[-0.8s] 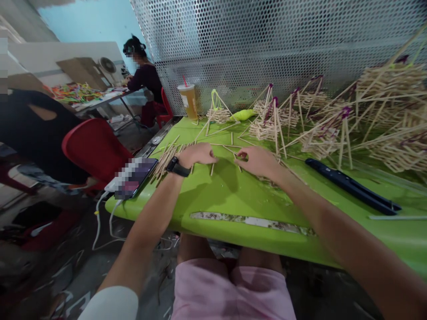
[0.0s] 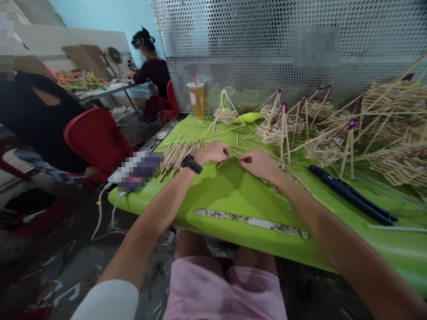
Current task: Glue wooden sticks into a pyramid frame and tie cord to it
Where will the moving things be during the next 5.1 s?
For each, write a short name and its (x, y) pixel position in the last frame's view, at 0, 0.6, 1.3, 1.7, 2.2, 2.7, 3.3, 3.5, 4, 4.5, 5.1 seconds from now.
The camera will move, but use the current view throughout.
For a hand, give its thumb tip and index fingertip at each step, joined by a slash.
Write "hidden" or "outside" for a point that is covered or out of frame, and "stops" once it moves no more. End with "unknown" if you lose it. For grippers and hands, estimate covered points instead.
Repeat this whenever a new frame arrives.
short wooden stick: hidden hidden (249, 157) (242, 149) (235, 157) (235, 170) stops
left hand: (226, 158)/(228, 160) (229, 159)/(229, 160) (222, 145)/(218, 151) (241, 153)/(242, 153) (236, 161)/(238, 161) (230, 170)/(230, 171) (230, 169)/(231, 170) (230, 169)/(231, 170) (230, 170)/(230, 171) (227, 156)/(222, 159) (226, 160)/(223, 161)
right hand: (243, 162)/(239, 165) (238, 161)/(239, 165) (250, 161)/(255, 168) (241, 150)/(239, 157) (241, 156)/(239, 161) (247, 161)/(246, 165) (245, 166)/(243, 170) (245, 166)/(243, 170) (244, 165)/(241, 168) stops

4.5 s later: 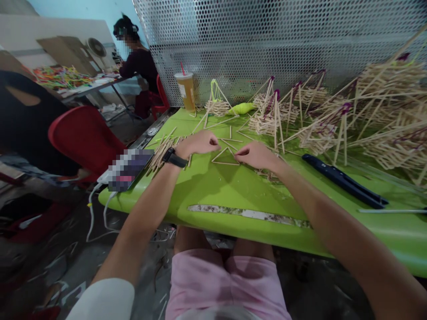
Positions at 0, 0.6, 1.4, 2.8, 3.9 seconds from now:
left hand: (221, 150)/(216, 153) (219, 154)/(217, 155) (220, 154)/(217, 156) (221, 154)/(219, 154) (231, 165)/(230, 166)

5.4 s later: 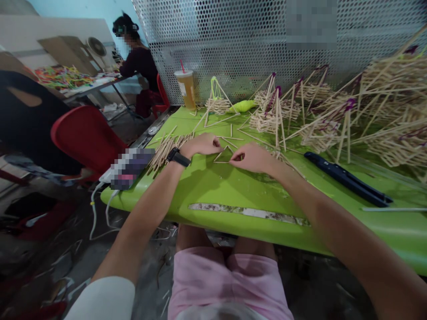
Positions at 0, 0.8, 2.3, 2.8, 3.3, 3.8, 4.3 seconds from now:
left hand: (223, 152)/(217, 153) (224, 152)/(217, 153) (229, 162)/(231, 163) (231, 160)/(231, 161) (221, 150)/(219, 151) stops
right hand: (231, 162)/(231, 166) (231, 162)/(234, 168) (238, 155)/(237, 159) (237, 155)/(237, 159) (236, 154)/(235, 158) stops

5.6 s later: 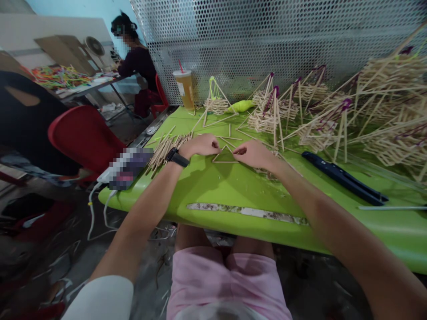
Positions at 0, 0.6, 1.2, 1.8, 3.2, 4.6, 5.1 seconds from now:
left hand: (221, 152)/(216, 155) (221, 154)/(216, 155) (220, 153)/(216, 156) (221, 152)/(216, 154) (227, 162)/(228, 164) (224, 154)/(221, 155) unknown
right hand: (235, 156)/(232, 158) (236, 156)/(232, 159) (236, 158)/(232, 158) (236, 158)/(233, 163) (237, 157)/(231, 152) (235, 154)/(231, 152) (248, 145)/(245, 146)

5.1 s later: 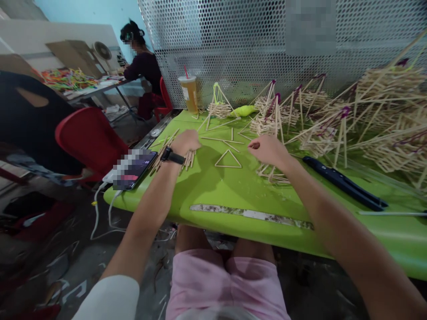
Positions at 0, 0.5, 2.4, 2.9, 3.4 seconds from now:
blue hot glue gun: hidden hidden hidden (294, 131) (265, 137)
long translucent glue stick: hidden hidden hidden (372, 129) (333, 129)

